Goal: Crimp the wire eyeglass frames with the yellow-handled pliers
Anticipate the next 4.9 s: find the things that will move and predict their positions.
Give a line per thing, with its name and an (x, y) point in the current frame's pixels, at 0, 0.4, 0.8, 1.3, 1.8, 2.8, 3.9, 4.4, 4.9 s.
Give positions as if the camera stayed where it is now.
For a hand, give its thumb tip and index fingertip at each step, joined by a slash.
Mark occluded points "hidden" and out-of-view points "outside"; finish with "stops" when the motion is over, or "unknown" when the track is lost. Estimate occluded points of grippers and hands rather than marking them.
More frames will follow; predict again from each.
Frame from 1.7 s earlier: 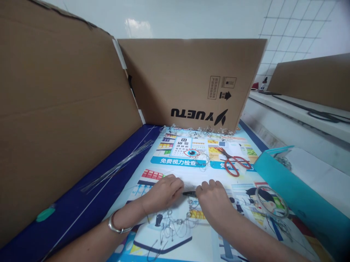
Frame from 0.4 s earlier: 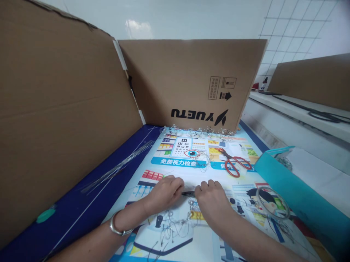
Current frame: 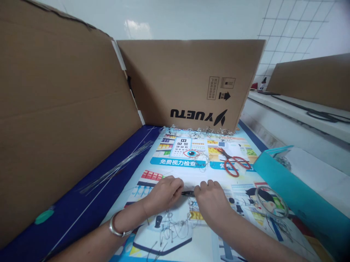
left hand: (179, 188)/(181, 190) (178, 188)/(180, 190) (180, 188)/(181, 191) (179, 187)/(181, 190) (179, 187)/(180, 189) (179, 184)/(180, 187) (179, 188)/(180, 190) (176, 190)/(176, 194) (174, 193)/(171, 193)

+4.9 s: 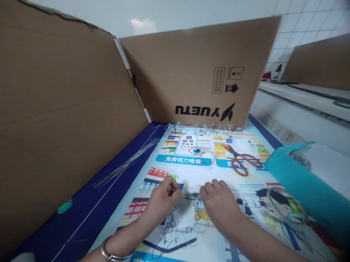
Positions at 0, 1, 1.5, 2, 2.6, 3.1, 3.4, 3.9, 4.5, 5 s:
needle-nose pliers: (197, 196) (194, 201) (195, 201) (194, 201) (194, 202) stops
wire eyeglass frame: (182, 194) (181, 201) stops
left hand: (178, 190)/(176, 191) (178, 204)/(183, 198) (179, 202)/(185, 198) (180, 198)/(184, 198) (178, 195)/(179, 197) (178, 194)/(179, 196) (178, 194)/(179, 196) (178, 195)/(178, 197) (178, 197)/(181, 198) (178, 197)/(180, 200)
right hand: (208, 195)/(206, 195) (204, 198)/(203, 198) (205, 199)/(203, 198) (203, 199)/(202, 198) (204, 200)/(200, 197) (203, 200)/(201, 200) (203, 201)/(200, 199) (202, 200)/(200, 200) (202, 201)/(200, 203) (202, 201)/(199, 203)

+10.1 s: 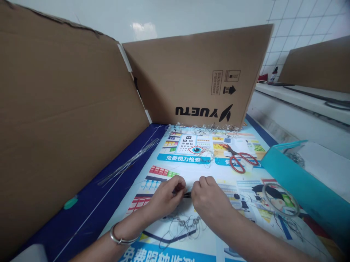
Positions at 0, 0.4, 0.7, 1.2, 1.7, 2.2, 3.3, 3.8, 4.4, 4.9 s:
right hand: (198, 194)/(198, 195) (200, 195)/(199, 195) (200, 196)/(199, 197) (206, 194)/(204, 195) (208, 193)/(205, 194) (206, 194)/(203, 194) (206, 196)/(203, 196) (206, 197)/(203, 198) (203, 196)/(201, 195) (203, 196)/(201, 195)

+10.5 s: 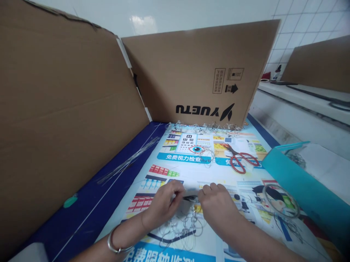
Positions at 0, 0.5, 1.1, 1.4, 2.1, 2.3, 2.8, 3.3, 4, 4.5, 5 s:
left hand: (181, 193)/(183, 194) (180, 192)/(182, 192) (180, 189)/(180, 188) (180, 190)/(179, 188) (180, 190)/(180, 190) (180, 191)/(180, 191) (180, 193)/(181, 194) (180, 191)/(180, 191) (180, 191)/(181, 191) stops

